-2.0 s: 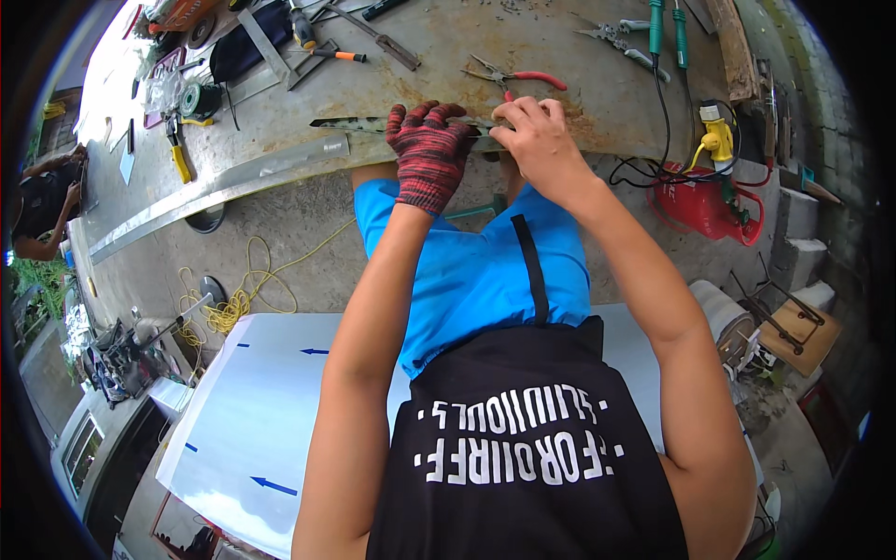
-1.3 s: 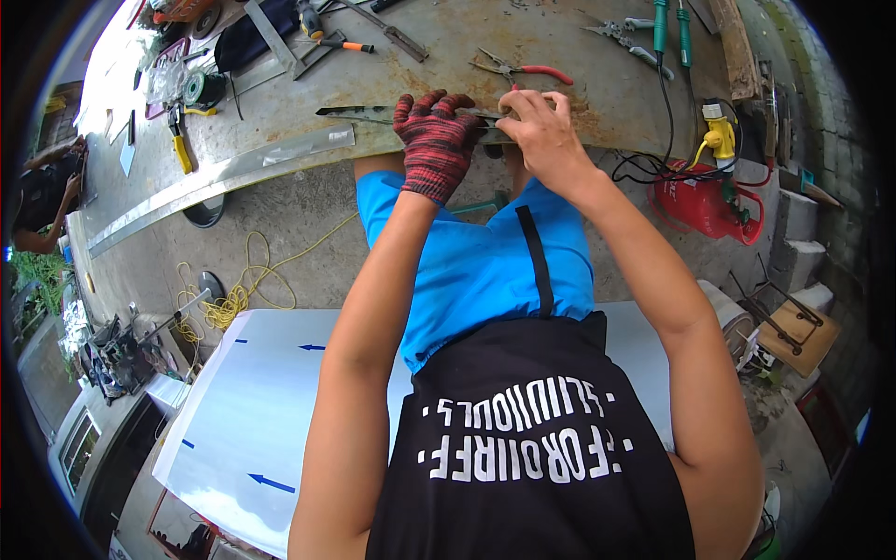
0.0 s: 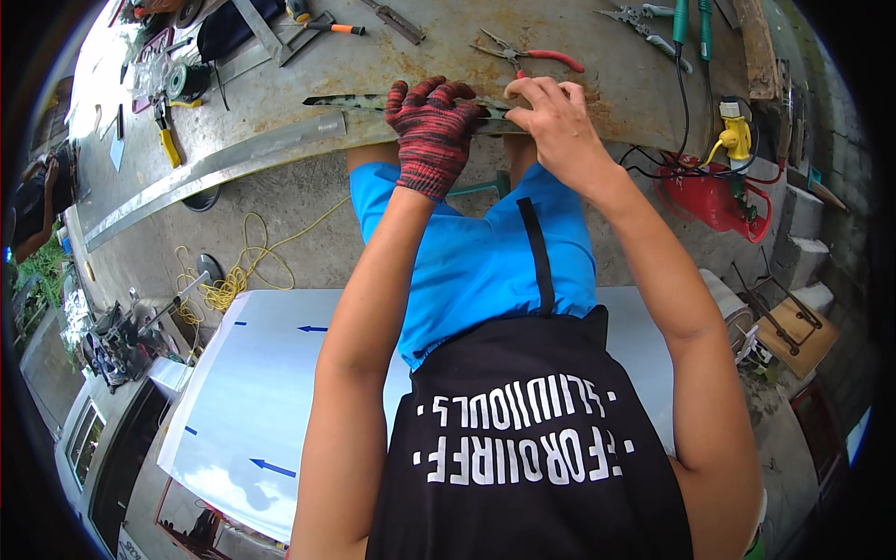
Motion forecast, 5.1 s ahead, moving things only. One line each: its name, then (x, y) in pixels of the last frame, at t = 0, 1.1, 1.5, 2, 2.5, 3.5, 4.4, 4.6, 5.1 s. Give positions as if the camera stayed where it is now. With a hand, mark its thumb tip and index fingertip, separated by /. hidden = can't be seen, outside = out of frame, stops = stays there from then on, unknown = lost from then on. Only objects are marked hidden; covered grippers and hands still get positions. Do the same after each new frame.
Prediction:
dark shiny narrow metal strip: (417, 105) (439, 113) (440, 114) (436, 120) (434, 108) (436, 114) stops
right hand: (531, 123)/(518, 116) (581, 123)/(574, 109) (553, 143)/(549, 127) (551, 144)/(539, 129) (537, 131)/(537, 112) (540, 138)/(534, 114) (545, 136)/(543, 109) (540, 132)/(539, 105) (537, 132)/(536, 110)

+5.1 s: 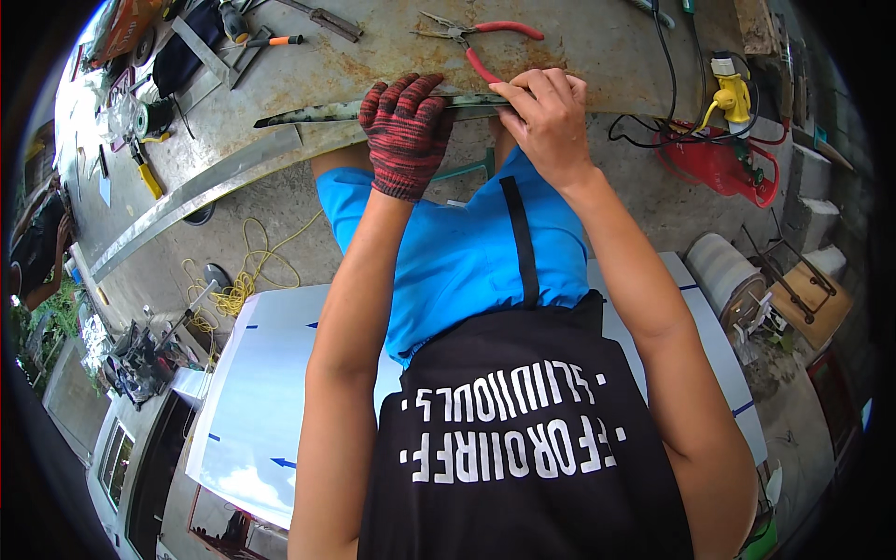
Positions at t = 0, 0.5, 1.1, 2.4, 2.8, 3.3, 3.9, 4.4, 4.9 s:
dark shiny narrow metal strip: (393, 105) (394, 105) (392, 112) (394, 91) (392, 92) (389, 104) (402, 131) (389, 129) (401, 108)
left hand: (451, 110)/(444, 100) (451, 111)/(443, 99) (450, 118)/(442, 106) (458, 97)/(446, 85) (457, 98)/(445, 85) (450, 115)/(439, 100) (462, 138)/(457, 118) (445, 134)/(439, 119) (460, 116)/(451, 101)
right hand: (502, 112)/(495, 89) (503, 112)/(495, 86) (546, 122)/(555, 89) (547, 239)/(543, 223) (565, 232)/(565, 216) (603, 87)/(603, 68) outside outside outside

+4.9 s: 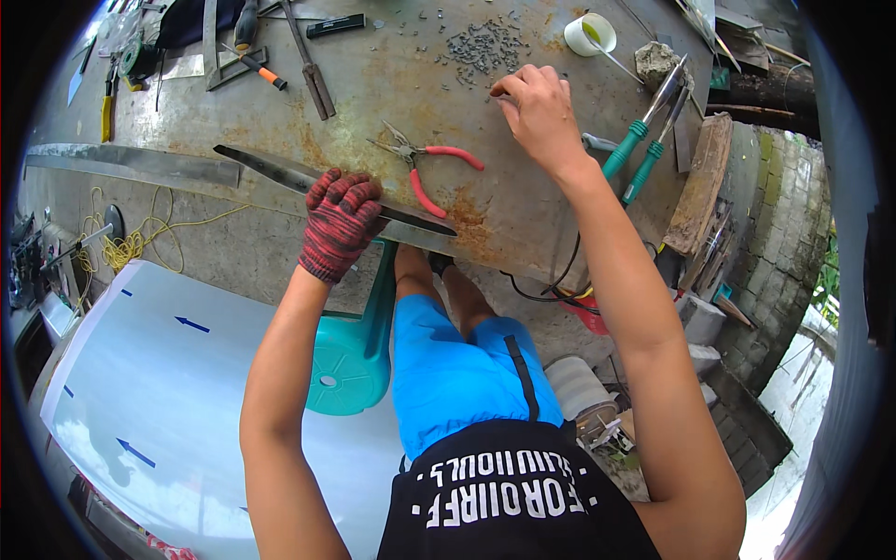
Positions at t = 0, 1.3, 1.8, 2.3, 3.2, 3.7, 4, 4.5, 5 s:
thin flat flux applicator stick: (616, 60) (616, 60) (616, 60) (616, 60) (616, 60) (616, 60) (610, 57) (625, 56) (596, 135)
right hand: (502, 99)/(499, 92) (507, 175)/(505, 165) (489, 196)/(488, 185) (462, 231)/(460, 222) (457, 220)/(462, 211) (606, 102)/(613, 99) (609, 64)/(613, 65) (629, 61)/(631, 57) (634, 157)/(630, 140)

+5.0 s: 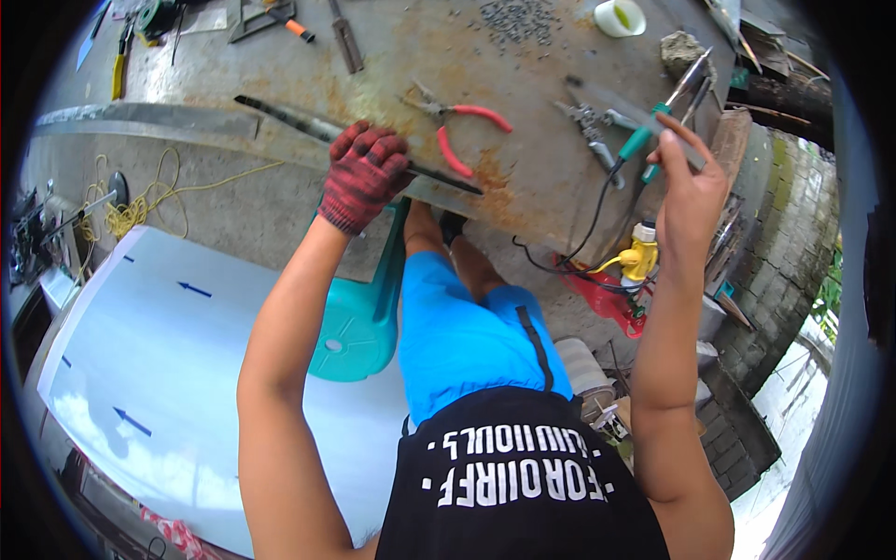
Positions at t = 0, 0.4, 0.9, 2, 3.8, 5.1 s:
thin flat flux applicator stick: (626, 108) (499, 198) (459, 186) (459, 189) (651, 27) (656, 47)
green-handled soldering iron with dark shaft: (664, 154) (664, 154) (664, 154) (664, 154) (664, 154) (705, 149)
right hand: (658, 134)/(654, 118) (523, 215)/(516, 193) (494, 213)/(487, 195) (494, 219)/(485, 197) (646, 22)/(659, 24) (662, 151)/(668, 154)

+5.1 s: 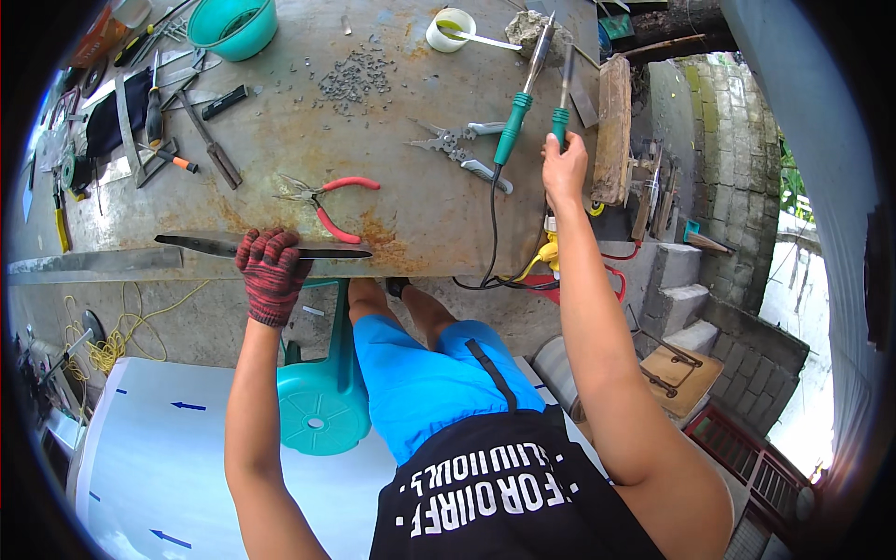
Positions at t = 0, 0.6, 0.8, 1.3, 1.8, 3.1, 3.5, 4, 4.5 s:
green-handled soldering iron with dark shaft: (561, 116) (479, 256) (458, 265) (432, 275) (427, 276) (423, 282) (421, 278) (429, 270) (533, 247)
left hand: (305, 261)/(293, 253) (309, 255)/(301, 248) (310, 255)/(303, 248) (314, 259)/(306, 249) (316, 258)/(309, 249) (316, 259)/(312, 249) (317, 257)/(311, 249) (316, 252)/(310, 243) (311, 261)/(305, 251)
right hand: (542, 133)/(552, 132) (519, 276)/(499, 242) (495, 288)/(469, 257) (468, 304)/(443, 265) (461, 307)/(438, 265) (459, 314)/(434, 268) (454, 312)/(431, 266) (467, 294)/(440, 259) (558, 269)/(537, 257)

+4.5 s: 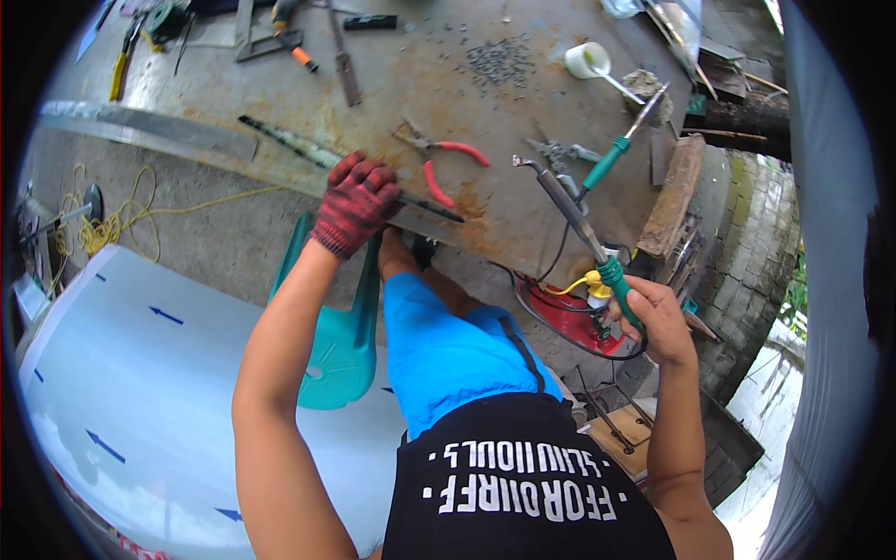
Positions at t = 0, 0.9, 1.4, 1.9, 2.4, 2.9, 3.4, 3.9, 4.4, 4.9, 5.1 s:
green-handled soldering iron with dark shaft: (609, 269) (634, 294) (636, 294) (633, 290) (630, 290) (666, 225) (637, 169) stops
green-handled soldering iron with shiny shaft: (622, 144) (622, 144) (622, 144) (622, 144) (622, 144) (622, 144) (622, 144) (622, 144) (620, 145) (674, 190) (684, 215)
right hand: (628, 293)/(609, 278) (615, 295)/(622, 277) (613, 296)/(623, 276) (612, 296)/(619, 275) (610, 297)/(617, 275) (641, 241)/(644, 222) (622, 177)/(622, 171) (631, 179)/(636, 177) (598, 149)/(615, 160) (652, 206)/(659, 207) (677, 241)/(685, 227)

